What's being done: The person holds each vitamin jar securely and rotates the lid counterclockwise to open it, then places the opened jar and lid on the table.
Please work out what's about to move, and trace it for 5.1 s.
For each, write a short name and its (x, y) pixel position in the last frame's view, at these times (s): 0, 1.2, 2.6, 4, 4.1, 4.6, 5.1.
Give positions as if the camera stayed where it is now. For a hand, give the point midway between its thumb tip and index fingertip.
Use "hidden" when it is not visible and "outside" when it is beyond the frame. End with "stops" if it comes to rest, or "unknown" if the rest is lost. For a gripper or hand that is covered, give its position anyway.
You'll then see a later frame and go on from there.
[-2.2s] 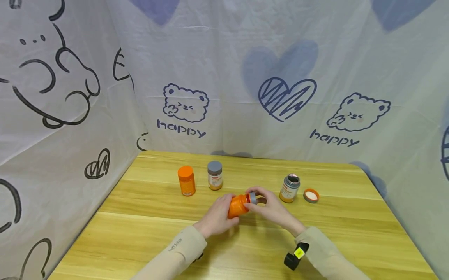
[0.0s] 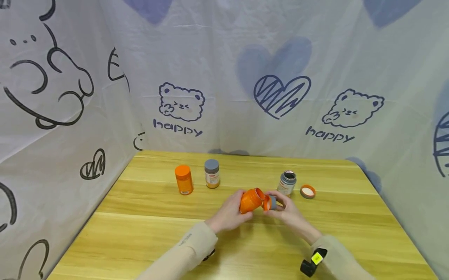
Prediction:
orange vitamin jar: (251, 201) (283, 202) (292, 209) stops
gray lid with orange rim: (270, 203) (305, 207) (318, 211) (315, 217) stops
left hand: (248, 201) (281, 201) (291, 206) (286, 214) stops
right hand: (261, 199) (294, 202) (307, 203) (304, 211) stops

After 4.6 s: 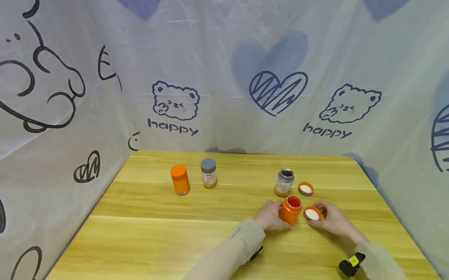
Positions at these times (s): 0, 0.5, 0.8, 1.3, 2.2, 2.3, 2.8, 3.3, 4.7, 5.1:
gray vitamin jar with white label: (209, 178) (209, 178) (209, 178) (209, 178) (209, 178) (209, 178) (209, 176) (210, 174) (217, 185) (220, 188)
gray jar lid: (208, 165) (208, 165) (208, 165) (208, 165) (208, 165) (208, 165) (208, 165) (208, 165) (216, 172) (222, 176)
left hand: (284, 213) (284, 211) (284, 211) (283, 212) (250, 174) (244, 168) (215, 157) (210, 161) (221, 180) (224, 184)
right hand: (303, 211) (302, 211) (302, 211) (302, 209) (286, 170) (278, 168) (253, 169) (244, 177) (239, 186) (240, 187)

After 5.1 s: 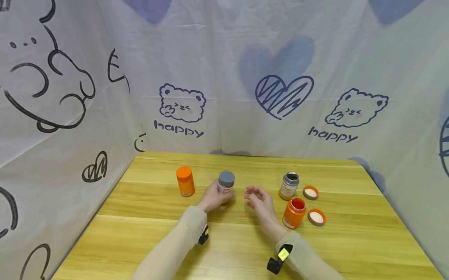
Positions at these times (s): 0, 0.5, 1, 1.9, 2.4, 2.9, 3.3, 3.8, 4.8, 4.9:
gray vitamin jar with white label: (224, 190) (224, 189) (228, 199) (234, 206) (234, 208) (234, 208) (233, 208) (233, 208) (233, 202) (233, 201)
gray jar lid: (227, 178) (230, 179) (237, 191) (240, 202) (242, 199) (244, 197) stops
left hand: (228, 186) (228, 188) (230, 198) (231, 206) (232, 209) (234, 209) (232, 209) (233, 209) (231, 202) (230, 201)
right hand: (245, 189) (248, 187) (242, 185) (237, 191) (238, 193) (238, 193) (236, 193) (236, 194) (236, 186) (238, 183)

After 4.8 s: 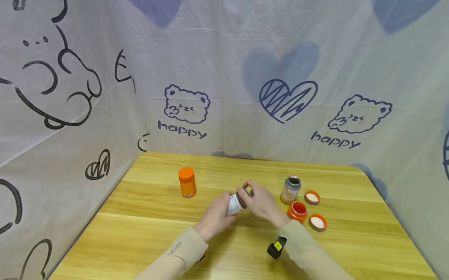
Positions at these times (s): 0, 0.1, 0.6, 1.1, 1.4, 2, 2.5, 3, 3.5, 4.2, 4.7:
gray jar lid: (242, 199) (243, 198) (245, 198) (244, 196) (245, 193) (245, 198) (246, 197) (246, 195) (245, 192) stops
right hand: (237, 188) (240, 185) (241, 186) (239, 190) (239, 189) (239, 195) (240, 194) (238, 186) (245, 177) (239, 186) (240, 188)

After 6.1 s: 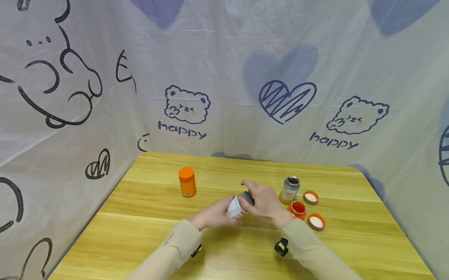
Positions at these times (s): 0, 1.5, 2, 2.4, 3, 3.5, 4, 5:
left hand: (239, 210) (231, 200) (233, 203) stops
right hand: (238, 188) (237, 188) (236, 192) (236, 195) (235, 198) (233, 196) (231, 188) (235, 187)

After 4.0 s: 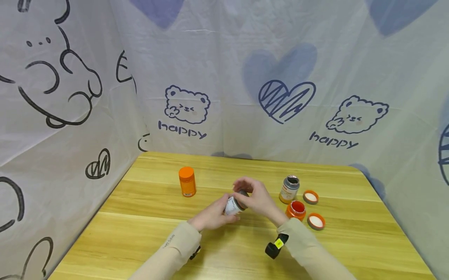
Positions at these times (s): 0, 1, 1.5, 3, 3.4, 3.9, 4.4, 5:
gray jar lid: (242, 198) (243, 198) (243, 198) (244, 200) (243, 199) (243, 199) (243, 199) (248, 188)
right hand: (231, 188) (235, 186) (237, 193) (236, 196) (234, 193) (237, 195) (236, 195) (241, 186)

